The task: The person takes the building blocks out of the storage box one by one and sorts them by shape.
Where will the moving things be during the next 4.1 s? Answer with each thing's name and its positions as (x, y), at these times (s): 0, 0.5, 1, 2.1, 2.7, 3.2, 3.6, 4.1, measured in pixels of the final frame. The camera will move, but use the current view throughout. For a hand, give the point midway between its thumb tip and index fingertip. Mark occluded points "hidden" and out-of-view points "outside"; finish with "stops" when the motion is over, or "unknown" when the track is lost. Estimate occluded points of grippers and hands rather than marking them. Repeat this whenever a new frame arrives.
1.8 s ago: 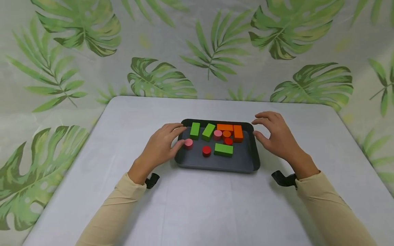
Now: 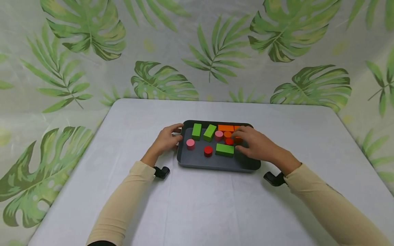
green rectangular block: (225, 150) (224, 149) (223, 149) (222, 150) (251, 126) (264, 128) stops
right hand: (235, 143) (227, 149) (223, 148) (223, 147) (252, 125) (265, 128) (266, 128) (262, 128)

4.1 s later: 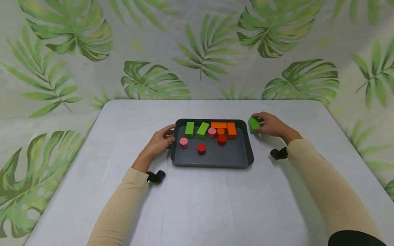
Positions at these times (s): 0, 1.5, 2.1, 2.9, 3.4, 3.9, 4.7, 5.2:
orange rectangular block: (231, 131) (231, 131) (231, 131) (232, 132) (233, 134) (233, 134) (233, 132) (244, 121)
right hand: (254, 124) (253, 117) (241, 118) (233, 132) (233, 135) (232, 134) (232, 132) (245, 122)

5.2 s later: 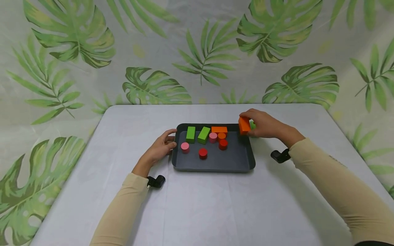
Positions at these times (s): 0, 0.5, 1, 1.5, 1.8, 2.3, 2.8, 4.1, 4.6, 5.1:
orange rectangular block: (244, 125) (269, 118) (271, 123) (269, 128) (265, 129) stops
right hand: (245, 126) (269, 118) (272, 123) (271, 125) (266, 128) (265, 128) (264, 128) (268, 118) (243, 112) (215, 127)

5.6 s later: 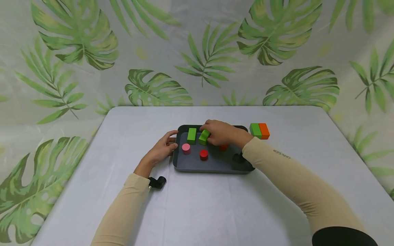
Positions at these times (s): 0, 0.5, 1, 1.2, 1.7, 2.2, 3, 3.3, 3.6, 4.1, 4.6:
green rectangular block: (204, 137) (204, 137) (204, 139) (204, 138) (204, 139) (208, 132) (251, 122) (265, 120) (273, 120) (274, 123) (275, 125)
right hand: (207, 134) (206, 136) (205, 138) (204, 136) (205, 136) (209, 131) (252, 122) (265, 121) (274, 119) (275, 123) (277, 125)

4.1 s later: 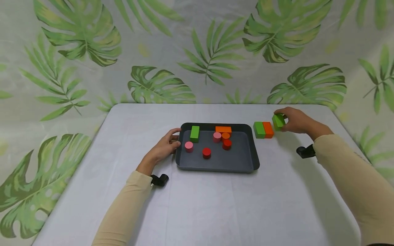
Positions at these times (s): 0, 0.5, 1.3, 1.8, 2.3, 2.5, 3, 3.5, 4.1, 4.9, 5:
green rectangular block: (279, 122) (279, 124) (280, 124) (280, 126) (278, 126) (277, 127) (277, 128) stops
right hand: (279, 122) (282, 124) (282, 123) (281, 126) (278, 126) (277, 127) (276, 129) (276, 129) (277, 125) (245, 118) (238, 120)

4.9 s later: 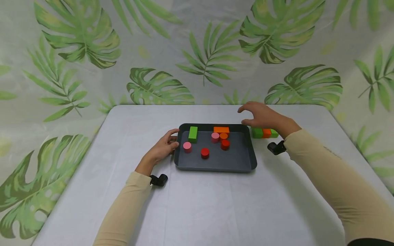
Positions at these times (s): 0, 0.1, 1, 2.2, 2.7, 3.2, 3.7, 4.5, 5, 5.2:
green rectangular block: (193, 134) (193, 134) (193, 135) (194, 137) (194, 137) (213, 125) (239, 114) (283, 113) (292, 121) (291, 123)
right hand: (242, 118) (235, 120) (195, 132) (195, 136) (195, 135) (213, 125) (238, 115) (282, 114) (293, 121) (291, 123)

